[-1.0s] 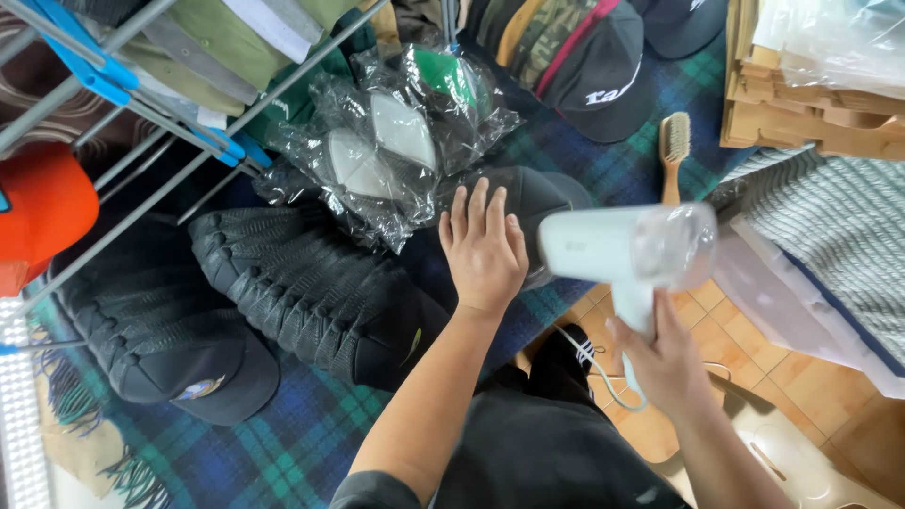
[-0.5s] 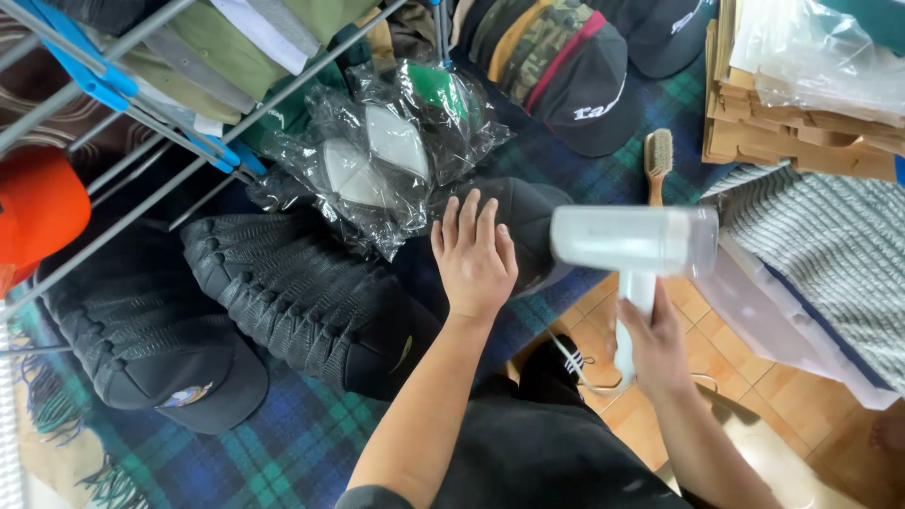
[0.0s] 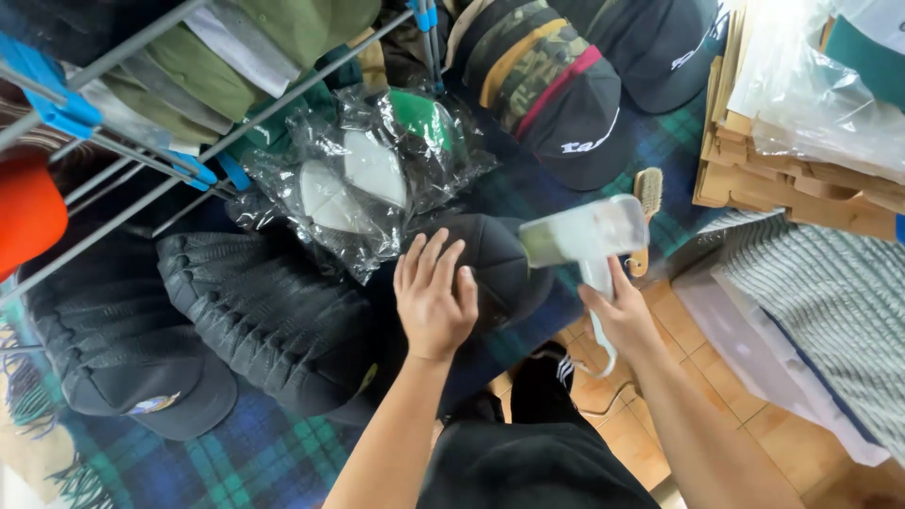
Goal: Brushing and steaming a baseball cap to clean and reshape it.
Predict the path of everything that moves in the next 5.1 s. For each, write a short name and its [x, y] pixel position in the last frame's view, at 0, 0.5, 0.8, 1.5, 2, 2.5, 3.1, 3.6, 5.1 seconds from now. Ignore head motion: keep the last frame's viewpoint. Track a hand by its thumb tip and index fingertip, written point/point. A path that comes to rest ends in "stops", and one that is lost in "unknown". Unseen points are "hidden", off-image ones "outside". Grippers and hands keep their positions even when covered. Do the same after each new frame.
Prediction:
white handheld steamer: [587, 243] [575, 211] [554, 208] stops
wooden brush: [645, 212] [645, 212] [645, 212] [551, 289] [528, 380] [557, 387] [543, 237] [471, 284] [554, 261]
black mesh cap with yellow logo: [484, 269] [478, 280] [476, 283] [474, 287] [468, 293] [471, 291] [474, 286] [474, 286] [466, 293]
left hand: [464, 267]/[462, 243] [529, 325]/[518, 318] [529, 318]/[526, 322] [482, 347]/[487, 348] [456, 342]/[487, 338] [429, 342]/[472, 347] [432, 352]/[447, 350] [448, 400]/[453, 393] [478, 349]/[470, 341]
right hand: [579, 287]/[606, 253] [569, 245]/[573, 245] [582, 244]/[580, 241] [569, 322]/[563, 291] [559, 403]/[541, 382] [592, 413]/[574, 388] [569, 258]/[560, 240] [526, 278]/[495, 275] [574, 271]/[573, 257]

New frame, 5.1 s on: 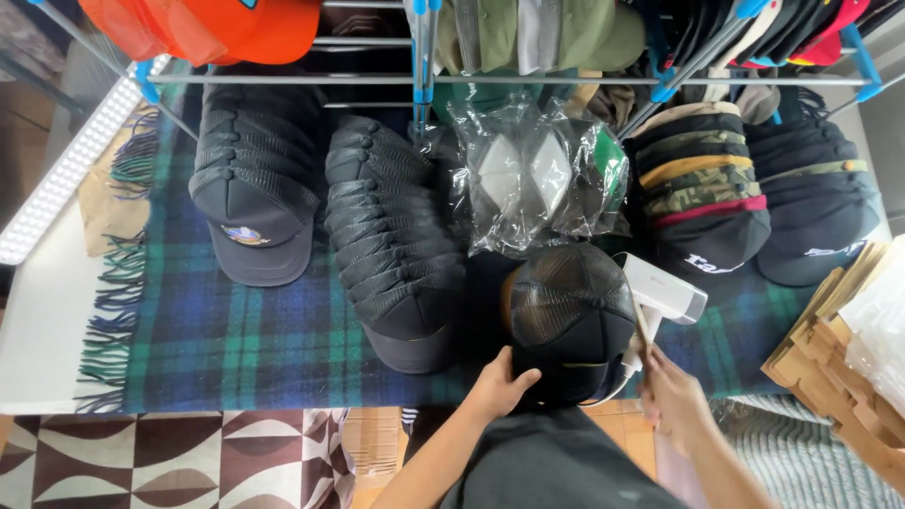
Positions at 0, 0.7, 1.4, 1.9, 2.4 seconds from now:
wooden brush: [645, 339] [618, 394] [724, 341] [735, 348] [735, 348]
black mesh cap with yellow logo: [568, 318] [562, 317] [572, 312] [583, 315] [604, 316]
left hand: [537, 370]/[525, 360] [527, 368]/[514, 353] [525, 366]/[509, 381] [510, 326]/[497, 309] [532, 336]/[508, 302]
right hand: [651, 358]/[649, 347] [618, 428]/[622, 401] [709, 353]/[705, 346] [612, 323]/[599, 280] [642, 314]/[623, 267]

